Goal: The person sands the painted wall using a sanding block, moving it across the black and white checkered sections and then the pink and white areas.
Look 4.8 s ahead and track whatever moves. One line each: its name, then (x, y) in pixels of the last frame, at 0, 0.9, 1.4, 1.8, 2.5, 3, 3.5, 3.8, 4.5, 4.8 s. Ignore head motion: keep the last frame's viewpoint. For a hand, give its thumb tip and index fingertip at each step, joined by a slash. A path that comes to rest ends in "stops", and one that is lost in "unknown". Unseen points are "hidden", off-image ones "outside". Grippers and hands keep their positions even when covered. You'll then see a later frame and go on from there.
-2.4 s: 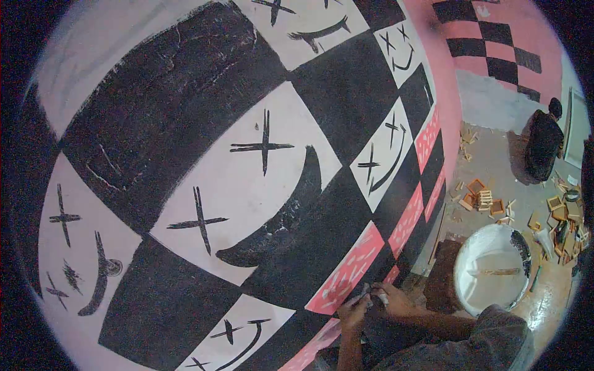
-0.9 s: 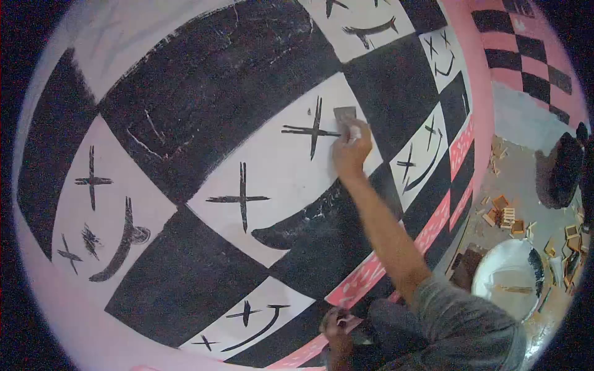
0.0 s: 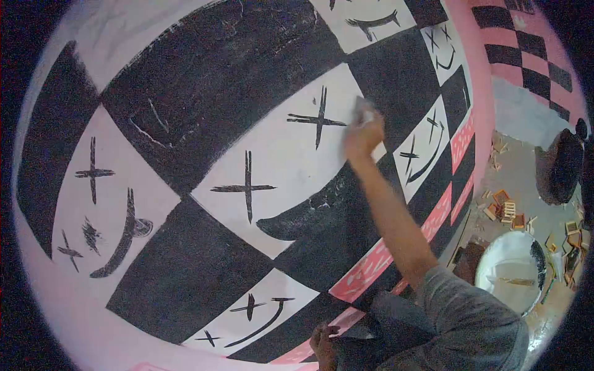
gray sanding pad: (364, 108) (355, 111) (326, 127) (310, 143) (320, 125) (336, 133) (339, 122) (347, 110) (338, 112) (338, 118)
metal putty knife: (347, 334) (357, 328) (356, 329) (358, 327) stops
right hand: (351, 123)/(359, 110) (345, 129)/(351, 117) (339, 139)/(336, 131) (329, 149)/(320, 143) (340, 140)/(332, 131) (350, 144)/(340, 134) (337, 148)/(331, 138) (343, 136)/(341, 124) (347, 138)/(336, 126) (347, 141)/(335, 125)

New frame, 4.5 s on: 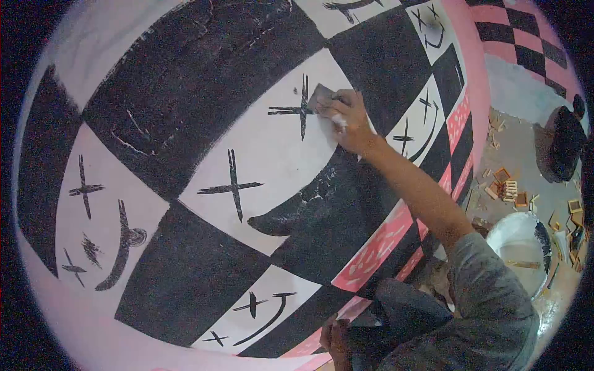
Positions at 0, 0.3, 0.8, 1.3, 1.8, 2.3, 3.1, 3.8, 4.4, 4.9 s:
gray sanding pad: (322, 99) (322, 106) (330, 100) (333, 105) (343, 104) (340, 110) (347, 126) (428, 217) (371, 163) (234, 128)
metal putty knife: (362, 320) (364, 319) (369, 319) (369, 319) (369, 318) (369, 317) (364, 321) (363, 323) (360, 323) (352, 328)
left hand: (336, 323)/(337, 317) (338, 323)/(341, 317) (349, 319)/(349, 311) (346, 319)/(347, 311) (347, 316)/(348, 310) (345, 318)/(347, 311) (341, 323)/(342, 316) (344, 321)/(339, 314) (344, 327)/(345, 319) (334, 337)/(335, 330)
right hand: (334, 125)/(320, 114) (334, 129)/(320, 113) (340, 130)/(327, 115) (343, 128)/(335, 116) (348, 132)/(339, 116) (347, 133)/(339, 119) (361, 120)/(352, 116) (422, 214)/(426, 213) (379, 165)/(375, 155) (261, 150)/(226, 134)

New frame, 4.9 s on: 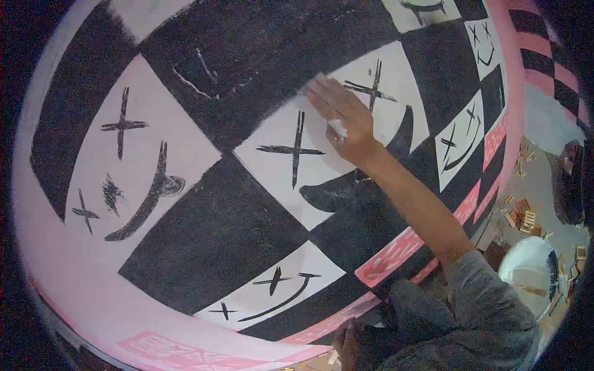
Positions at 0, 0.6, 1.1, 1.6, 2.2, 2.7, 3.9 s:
gray sanding pad: (316, 88) (311, 90) (309, 158) (358, 213) (283, 234) (290, 166) (255, 162)
metal putty knife: (369, 320) (370, 319) (377, 328) (377, 327) (406, 278) (422, 276) (439, 278)
left hand: (350, 327)/(352, 320) (348, 322)/(349, 315) (352, 316)/(354, 310) (354, 302)/(356, 293) (291, 241)/(286, 233) (297, 178)/(299, 158) (260, 171)/(265, 151)
right hand: (335, 117)/(310, 91) (324, 119)/(303, 99) (325, 175)/(308, 167) (371, 210)/(363, 201) (403, 275)/(399, 279) (417, 272)/(414, 275) (434, 271)/(433, 275)

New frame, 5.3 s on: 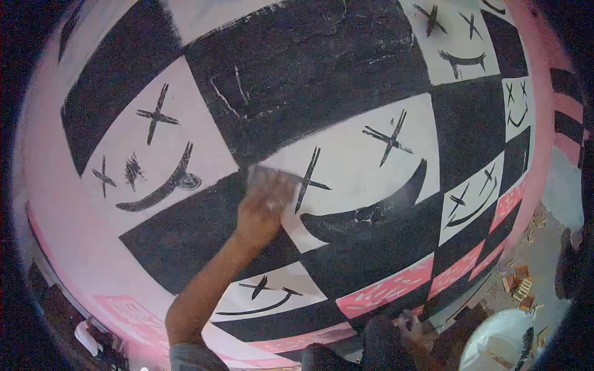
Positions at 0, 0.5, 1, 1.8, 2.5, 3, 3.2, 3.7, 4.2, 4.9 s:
gray sanding pad: (273, 183) (239, 160) (287, 172) (314, 186) (316, 182) (308, 162) (313, 178) (246, 222) (181, 252) (236, 200)
metal putty knife: (406, 320) (407, 322) (410, 326) (413, 327) (415, 330) (413, 330) (414, 333) (409, 330) (400, 333) (363, 337)
left hand: (263, 193)/(274, 171) (259, 183)/(267, 163) (294, 189)/(303, 171) (310, 198)/(324, 179) (310, 194)/(326, 178) (317, 182)/(326, 166) (313, 200)/(325, 188) (248, 237)/(257, 224) (186, 260)/(185, 248) (245, 219)/(244, 200)
right hand: (403, 320)/(404, 314) (398, 328)/(405, 315) (394, 333)/(404, 321) (403, 328)/(410, 318) (405, 335)/(416, 323) (404, 337)/(414, 324) (404, 337)/(415, 324) (401, 334)/(410, 320) (400, 333)/(400, 324) (360, 341)/(361, 331)

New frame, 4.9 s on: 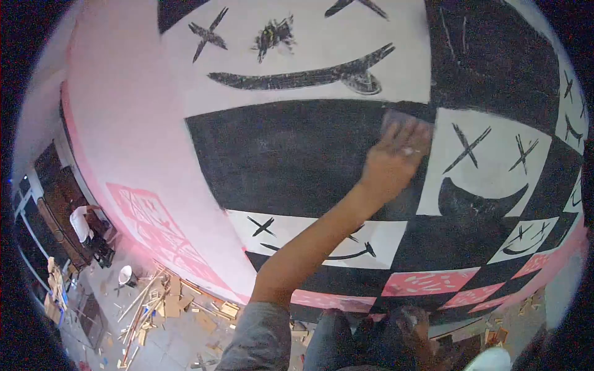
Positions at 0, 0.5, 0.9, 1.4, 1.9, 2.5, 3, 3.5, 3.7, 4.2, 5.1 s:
gray sanding pad: (407, 132) (203, 129) (418, 119) (266, 104) (380, 116) (366, 126) (211, 128) (397, 154) (272, 145) (354, 199) (407, 202)
metal putty knife: (407, 320) (383, 321) (397, 323) (396, 323) (392, 326) hidden hidden hidden (392, 330) (397, 329) (412, 331)
left hand: (405, 156)/(418, 136) (223, 139)/(215, 121) (417, 142)/(431, 119) (283, 119)/(271, 95) (377, 139)/(391, 123) (364, 147)/(375, 119) (221, 140)/(222, 123) (382, 170)/(401, 155) (274, 167)/(282, 156) (360, 212)/(359, 197) (415, 223)/(424, 203)
right hand: (401, 324)/(407, 314) (376, 328)/(380, 316) (388, 329)/(393, 318) (388, 332)/(388, 319) (382, 333)/(385, 319) unknown

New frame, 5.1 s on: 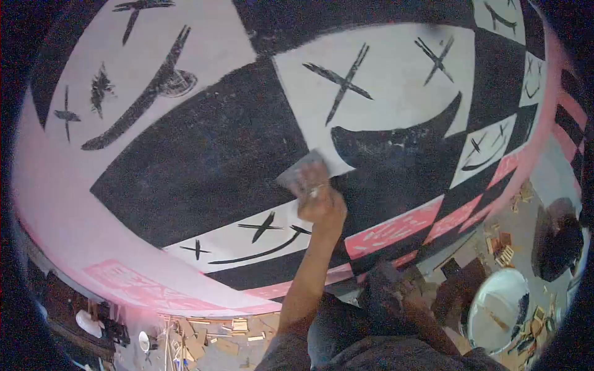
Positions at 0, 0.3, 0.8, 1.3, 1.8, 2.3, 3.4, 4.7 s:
gray sanding pad: (304, 173) (380, 191) (421, 269) (418, 282) (461, 108) (440, 123) (427, 149) (453, 155)
metal putty knife: (394, 288) (411, 300) (447, 316) (423, 298) (418, 282) hidden (384, 281) (384, 281)
left hand: (327, 189)/(324, 166) (382, 209)/(391, 189) (418, 273)/(414, 267) (410, 281)/(408, 275) (414, 288)/(413, 275) (349, 256)/(346, 243) (308, 139)/(305, 109) (306, 135)/(302, 104)
right hand: (385, 306)/(386, 290) (399, 304)/(407, 285) (428, 299)/(450, 278) (421, 285)/(421, 274) (455, 125)/(465, 116) (432, 145)/(435, 131) (431, 161)/(428, 153) (445, 167)/(448, 153)

